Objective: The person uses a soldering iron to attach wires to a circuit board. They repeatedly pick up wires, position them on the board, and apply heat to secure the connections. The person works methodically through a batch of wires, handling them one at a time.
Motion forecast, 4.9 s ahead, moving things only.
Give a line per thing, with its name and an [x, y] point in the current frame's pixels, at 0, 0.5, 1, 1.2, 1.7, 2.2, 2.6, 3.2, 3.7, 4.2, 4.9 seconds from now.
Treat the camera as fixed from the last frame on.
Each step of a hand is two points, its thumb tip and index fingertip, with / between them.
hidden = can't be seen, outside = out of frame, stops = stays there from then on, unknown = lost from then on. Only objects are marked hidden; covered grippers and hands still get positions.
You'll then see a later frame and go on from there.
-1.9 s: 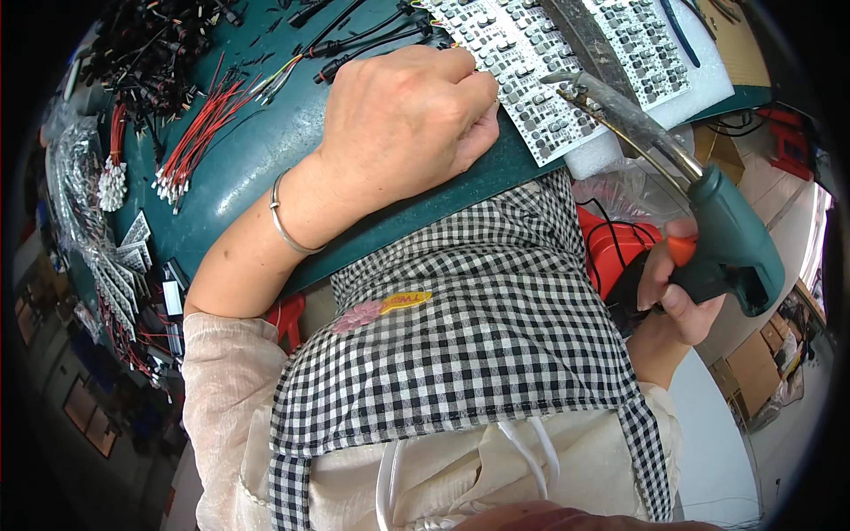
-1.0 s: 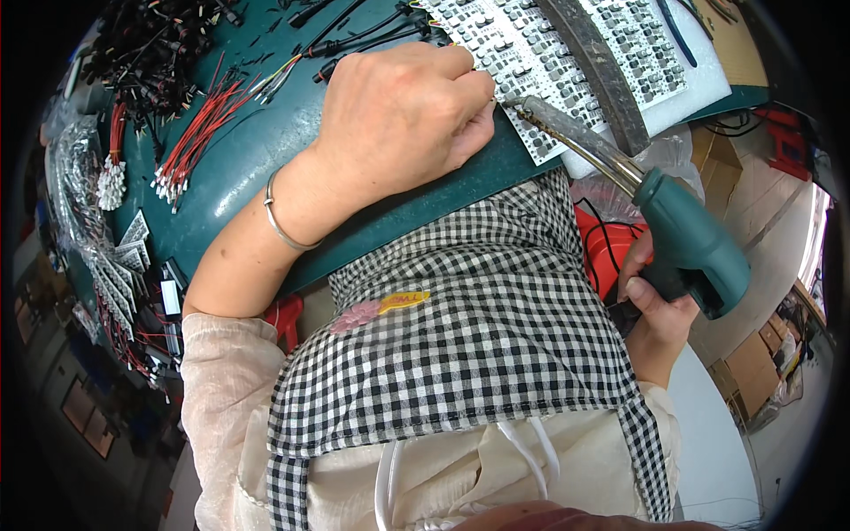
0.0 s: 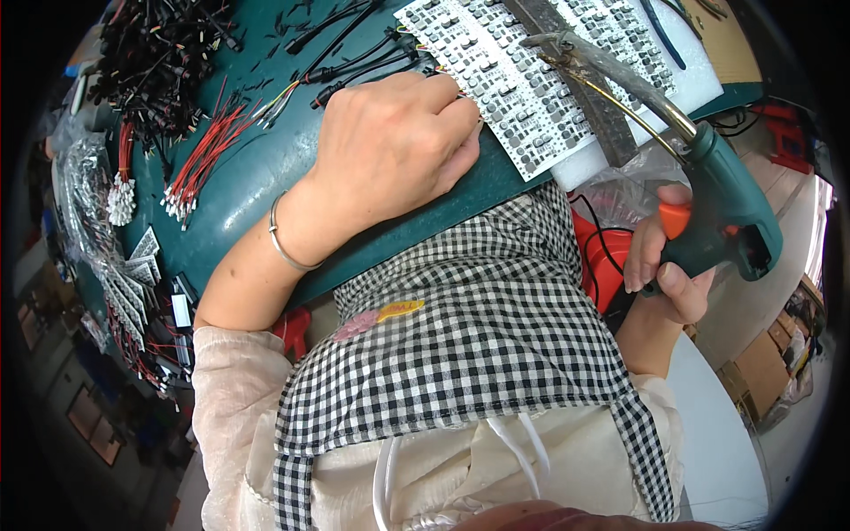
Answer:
green soldering gun with orange trigger: [715, 173] [722, 161] [704, 187] [678, 215] [688, 215] [714, 163] [710, 166] [711, 75] [658, 47] [650, 54] [636, 50]
black connector cable: hidden [462, 129] hidden hidden hidden [418, 139] [418, 139] hidden hidden hidden hidden
black connector cable: hidden hidden hidden hidden hidden hidden hidden [514, 162] [524, 174] [528, 173] [531, 176]
left hand: [470, 127]/[443, 127] [409, 152]/[424, 129] [458, 129]/[445, 118] [463, 128]/[446, 125] [466, 119]/[444, 123] [277, 46]/[271, 44] [210, 3]/[190, 18] [518, 184]/[490, 177] [520, 201]/[495, 190] [528, 200]/[523, 186] [520, 189]/[523, 174]
right hand: [669, 271]/[662, 175] [680, 256]/[675, 165] [663, 273]/[657, 189] [647, 290]/[652, 215] [651, 289]/[655, 225] [689, 260]/[671, 171] [683, 266]/[668, 172] [593, 160]/[626, 69] [557, 158]/[600, 69] [553, 167]/[588, 77] [558, 160]/[593, 67]

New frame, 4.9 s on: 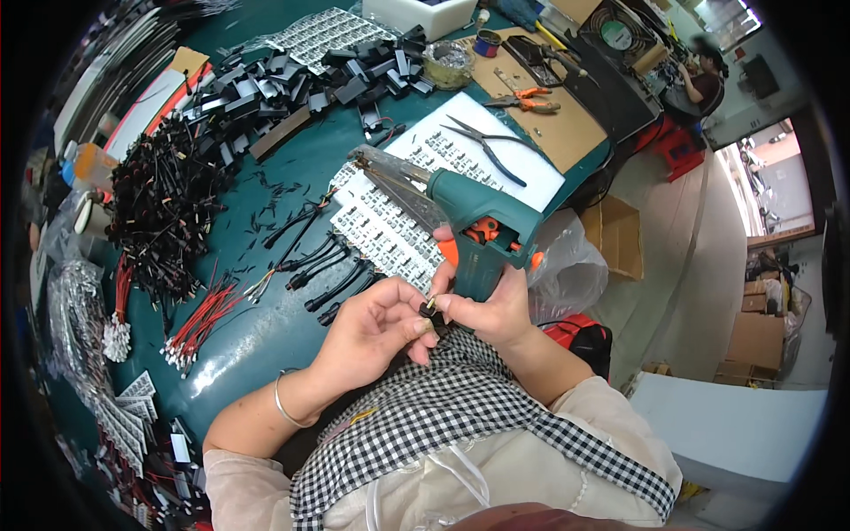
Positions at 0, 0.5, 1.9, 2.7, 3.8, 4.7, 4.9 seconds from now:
green soldering gun with orange trigger: [467, 206] [478, 203] [472, 184] [497, 201] [509, 182] [562, 295] [561, 296]
black connector cable: [428, 309] [390, 281] [404, 282] [411, 285] [423, 311] [397, 297] [397, 296]
left hand: [424, 319]/[424, 310] [393, 283]/[387, 278] [396, 294]/[392, 287] [403, 290]/[399, 282] [417, 317]/[413, 305] [384, 309]/[379, 306] [386, 308]/[379, 306]
right hand: [440, 295]/[447, 229] [444, 281]/[460, 225] [429, 282]/[438, 225] [442, 283]/[447, 259] [469, 269]/[480, 213] [552, 359]/[548, 305] [547, 365]/[543, 310]

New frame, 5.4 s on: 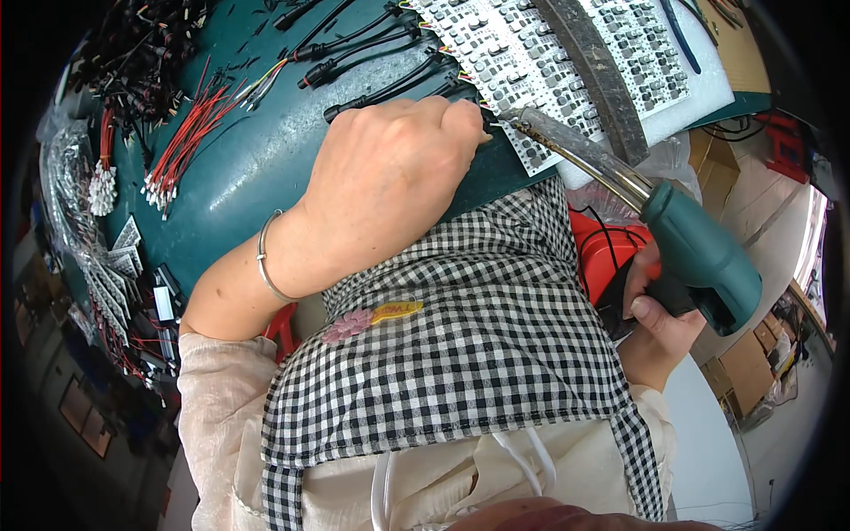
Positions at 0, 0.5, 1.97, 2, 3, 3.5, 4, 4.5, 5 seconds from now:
green soldering gun with orange trigger: [681, 228] [681, 229] [710, 249] [710, 249] [688, 234] [719, 236] [720, 249] [710, 261] [686, 250]
left hand: [460, 141]/[447, 138] [463, 142]/[448, 136] [457, 142]/[456, 140] [457, 143]/[457, 140] [471, 150]/[466, 140] [465, 148]/[465, 141] [473, 135]/[454, 133] [491, 146]/[458, 146] [481, 148]/[455, 146]
right hand: [631, 306]/[660, 233] [629, 306]/[663, 240] [653, 327]/[680, 242] [652, 328]/[680, 244] [633, 315]/[675, 242] [660, 319]/[692, 230] [661, 328]/[693, 242] [658, 332]/[675, 252] [630, 324]/[665, 255]

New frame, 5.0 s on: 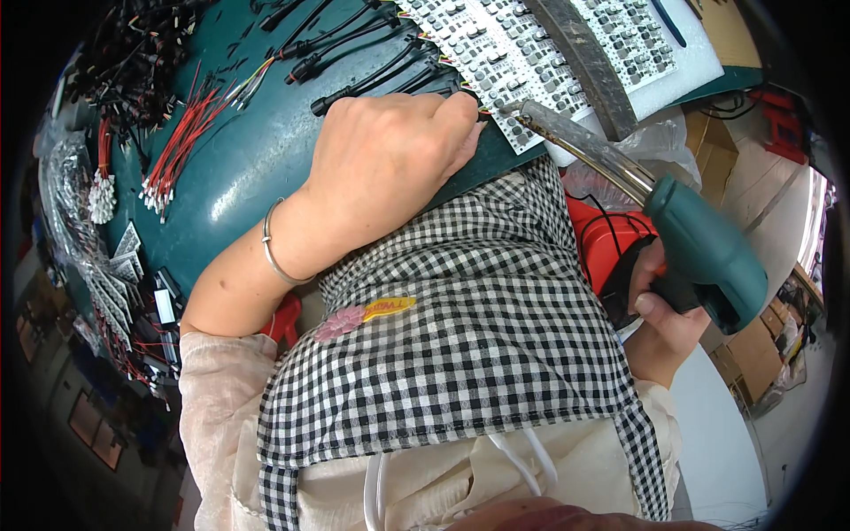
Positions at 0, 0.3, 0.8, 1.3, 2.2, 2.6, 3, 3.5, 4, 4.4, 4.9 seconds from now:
green soldering gun with orange trigger: [687, 224] [671, 225] [689, 220] [723, 212] [709, 226] [698, 228] [682, 225] [664, 225] [718, 210] [734, 158] [734, 122]
black connector cable: [478, 114] hidden hidden hidden hidden hidden hidden hidden hidden hidden [431, 146]
left hand: [469, 132]/[441, 130] [473, 131]/[438, 136] [472, 133]/[437, 138] [464, 132]/[438, 135] [442, 125]/[466, 113] [455, 139]/[474, 124] [454, 137]/[469, 128] [456, 141]/[470, 135] [449, 152]/[468, 136] [468, 166]/[456, 160] [186, 7]/outside
right hand: [633, 304]/[665, 232] [627, 299]/[655, 247] [639, 305]/[670, 234] [675, 290]/[689, 205] [662, 306]/[680, 224] [650, 309]/[673, 234] [637, 304]/[666, 246] [626, 296]/[643, 252] [669, 288]/[684, 203] [686, 257]/[687, 162] [689, 216]/[688, 125]

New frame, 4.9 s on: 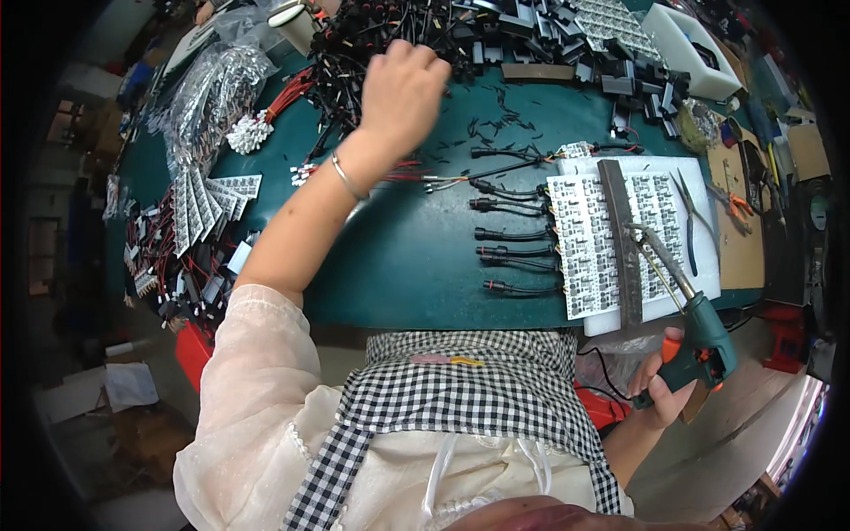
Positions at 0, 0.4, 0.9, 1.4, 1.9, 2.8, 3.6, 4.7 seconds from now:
green soldering gun with orange trigger: [703, 323] [704, 319] [712, 289] [714, 277] [687, 257] [696, 282] [693, 275] [684, 273]
black connector cable: hidden [470, 87] [575, 283] [597, 277] [574, 291] [587, 299] [586, 308] [559, 303]
left hand: [436, 83]/[440, 71] [453, 81]/[467, 73] [596, 314]/[598, 301] [581, 272]/[605, 235] [570, 296]/[587, 277] [586, 299]/[589, 296] [581, 312]/[587, 293] [574, 313]/[579, 291]
right hand: [655, 378]/[674, 324] [653, 373]/[672, 322] [613, 333]/[665, 281] [617, 308]/[669, 270] [591, 303]/[644, 258] [615, 298]/[658, 268] [605, 305]/[649, 271] [600, 308]/[645, 270]

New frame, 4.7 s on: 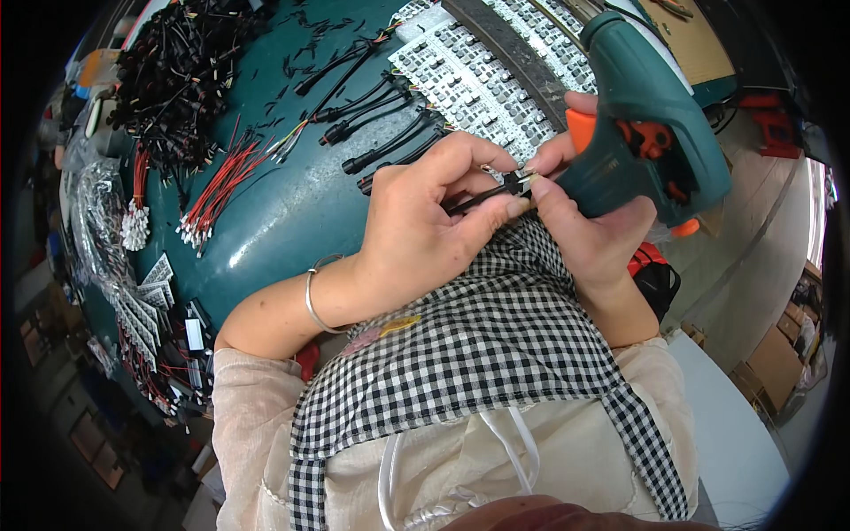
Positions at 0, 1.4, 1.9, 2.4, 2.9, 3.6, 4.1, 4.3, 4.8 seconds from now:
green soldering gun with orange trigger: [635, 80] [625, 83] [708, 208] [688, 254] [664, 247] [682, 236] [692, 240] [688, 248] [671, 251]
black connector cable: [481, 198] [512, 217] [473, 190] [482, 186] [487, 185] [486, 186] [486, 186] [486, 186] hidden
left hand: [509, 198]/[500, 167] [512, 220]/[517, 202] [464, 201]/[465, 185] [468, 195]/[476, 180] [474, 196]/[475, 184] [473, 200]/[475, 185] [464, 196]/[473, 182] [464, 193]/[477, 178] [461, 201]/[481, 184]
right hand: [540, 175]/[576, 99] [561, 180]/[577, 110] [670, 290]/[674, 206] [652, 324]/[661, 254] [629, 316]/[647, 253] [646, 303]/[654, 243] [653, 317]/[665, 241] [653, 321]/[664, 248] [634, 328]/[654, 266]

